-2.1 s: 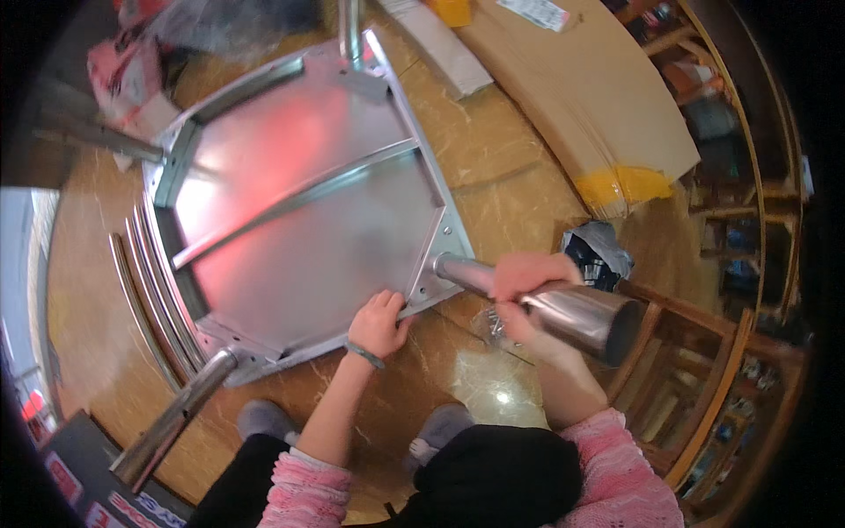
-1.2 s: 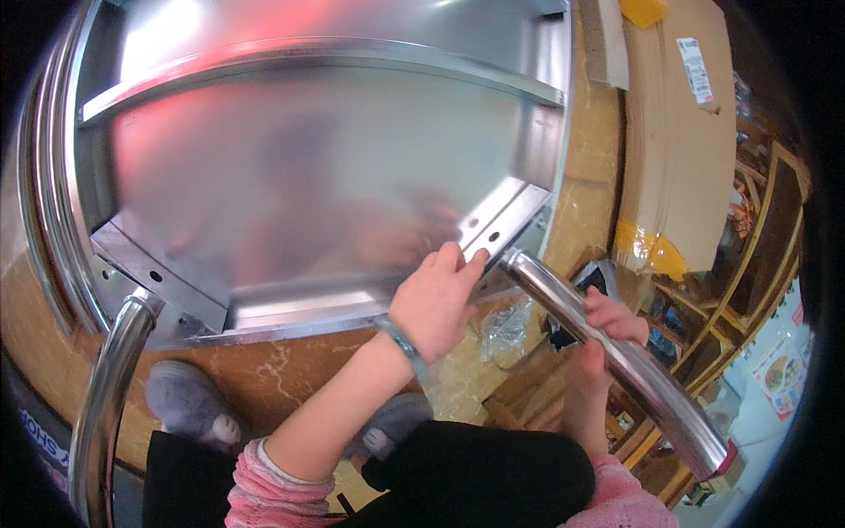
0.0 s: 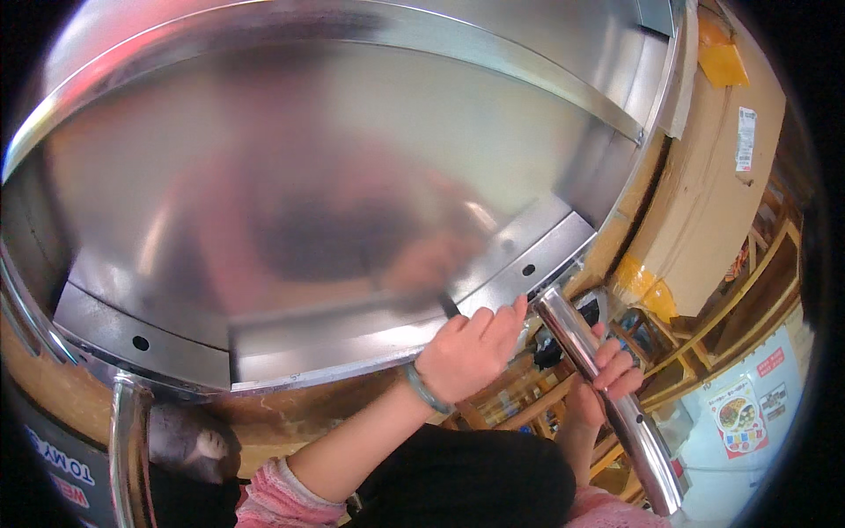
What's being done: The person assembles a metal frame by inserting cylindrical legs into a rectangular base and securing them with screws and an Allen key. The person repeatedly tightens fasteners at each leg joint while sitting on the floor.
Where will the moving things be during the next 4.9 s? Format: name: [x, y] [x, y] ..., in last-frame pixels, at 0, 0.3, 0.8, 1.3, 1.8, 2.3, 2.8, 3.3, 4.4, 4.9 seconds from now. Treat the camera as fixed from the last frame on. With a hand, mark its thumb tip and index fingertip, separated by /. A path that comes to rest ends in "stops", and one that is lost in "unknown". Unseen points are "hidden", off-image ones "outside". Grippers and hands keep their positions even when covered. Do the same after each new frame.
steel table leg with mounting plate: [610, 391] [609, 392] [607, 395] [674, 491] [659, 372] [664, 360] [705, 411] [628, 431] [606, 407] [621, 465]
small silver screw: hidden hidden hidden hidden [463, 301] [463, 301] [463, 301] hidden hidden [478, 317]
left hand: [491, 336]/[518, 297] [492, 338]/[520, 298] [480, 320]/[523, 287] [479, 300]/[515, 247] [474, 234]/[485, 210] [482, 188]/[476, 188] [557, 188]/[524, 182] [475, 190]/[450, 180] [455, 265]/[463, 231] [433, 305]/[474, 277]
right hand: [584, 386]/[608, 394] [592, 391]/[607, 393] [575, 376]/[599, 376] [569, 363]/[598, 347] [510, 354]/[516, 337] [486, 325]/[486, 312] [445, 321]/[447, 305] [443, 308]/[457, 296] [512, 326]/[536, 298] [471, 305]/[488, 292]

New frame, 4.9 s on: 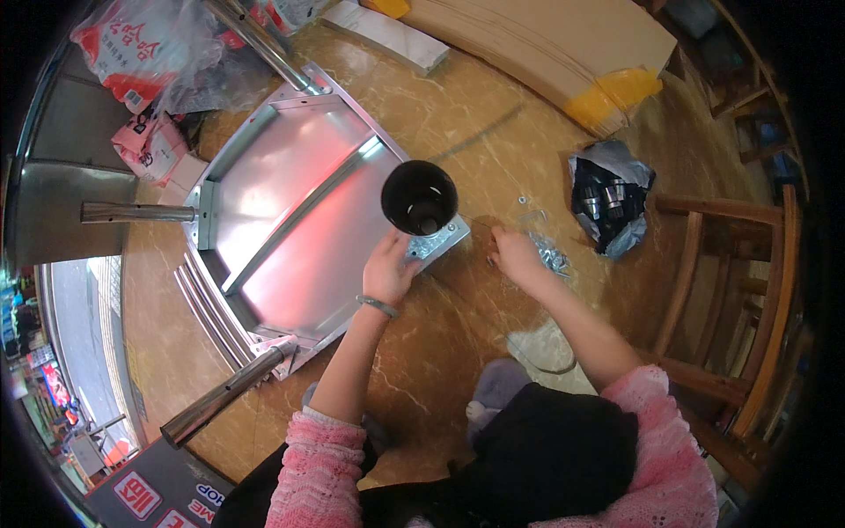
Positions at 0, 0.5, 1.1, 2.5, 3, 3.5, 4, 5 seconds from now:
small silver screw: [490, 259] [491, 273] [429, 257] hidden hidden hidden hidden [413, 254]
left hand: [413, 263]/[407, 235] [412, 269]/[405, 257] [429, 262]/[414, 266] [433, 261]/[429, 262] [434, 260]/[428, 262] [425, 263]/[421, 264] [410, 260]/[408, 262] [406, 260]/[403, 263]
right hand: [492, 258]/[494, 241] [489, 269]/[492, 263] [442, 262]/[445, 258] [434, 250]/[458, 263] [432, 252]/[454, 261] [427, 255]/[441, 265] [417, 262]/[424, 263] [556, 222]/[558, 214]

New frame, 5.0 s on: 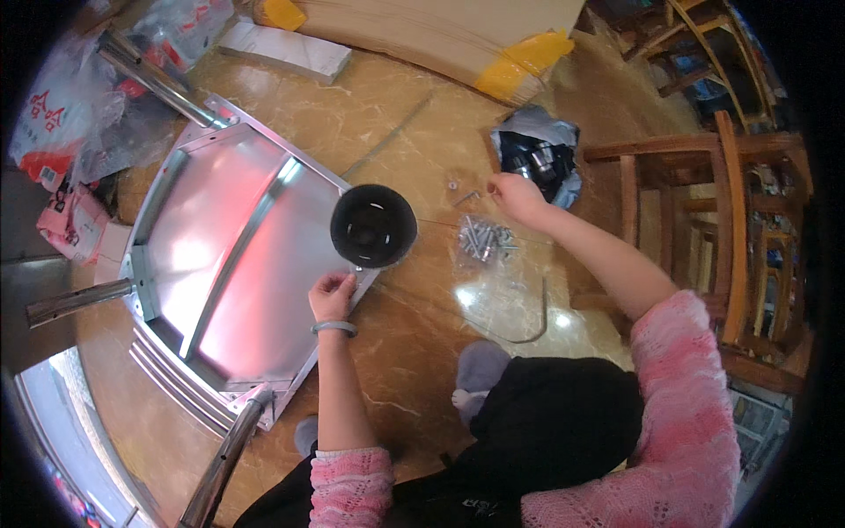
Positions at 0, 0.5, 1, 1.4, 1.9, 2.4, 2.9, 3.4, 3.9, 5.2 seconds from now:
silver Allen key: [467, 198] [438, 196] [401, 193] [363, 192] [354, 204] hidden hidden hidden hidden hidden
left hand: [351, 276]/[349, 279] [354, 276]/[350, 277] [362, 277]/[356, 275] [368, 252]/[361, 221] [366, 241]/[366, 222] [366, 198]/[359, 199] [368, 197]/[360, 195] [366, 196]/[361, 192] [369, 195]/[366, 192] [369, 193]/[367, 189]
right hand: [491, 199]/[490, 191] [465, 197]/[460, 177] [474, 188]/[470, 176] [381, 186]/[380, 179] [380, 197]/[380, 190] [353, 196]/[370, 194] [370, 195]/[373, 181] [357, 196]/[371, 177] [363, 194]/[371, 185] [363, 185]/[383, 177]

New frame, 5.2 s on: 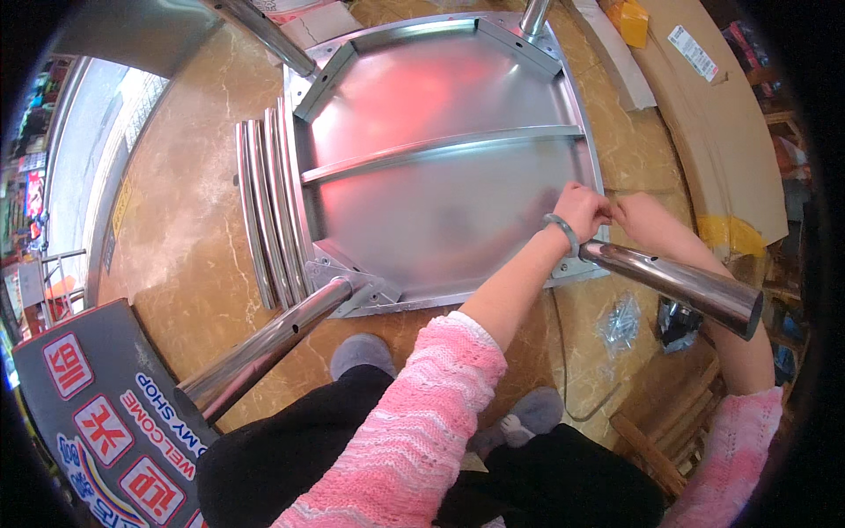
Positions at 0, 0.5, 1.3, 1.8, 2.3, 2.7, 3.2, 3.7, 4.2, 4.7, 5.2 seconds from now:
silver Allen key: hidden [607, 209] hidden hidden hidden hidden hidden hidden hidden hidden [620, 193]
right hand: [611, 212]/[624, 220] [615, 225]/[624, 224] [611, 236]/[619, 236] [605, 225]/[608, 222] [605, 231]/[620, 235] [614, 228]/[621, 221] [612, 225]/[617, 215] [610, 226]/[619, 226] [612, 231]/[621, 224] [605, 228]/[613, 219] [631, 213]/[634, 205]

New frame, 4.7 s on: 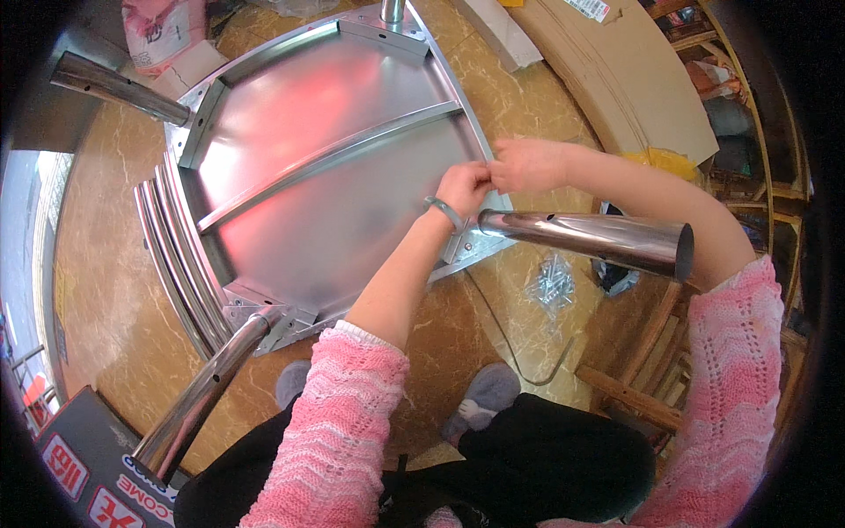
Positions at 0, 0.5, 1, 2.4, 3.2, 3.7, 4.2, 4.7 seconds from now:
silver Allen key: hidden [511, 157] [494, 254] [474, 246] [480, 239] [484, 234] [483, 237] hidden
left hand: [490, 188]/[497, 183] [511, 180]/[514, 174] [435, 256]/[428, 249] [460, 255]/[459, 239] [474, 247]/[473, 244] stops
right hand: [506, 195]/[512, 183] [527, 173]/[530, 164] [500, 264]/[511, 269] [486, 252]/[493, 259] [482, 244]/[491, 249] [487, 258]/[489, 258] [480, 247]/[484, 254] [489, 260]/[487, 253]

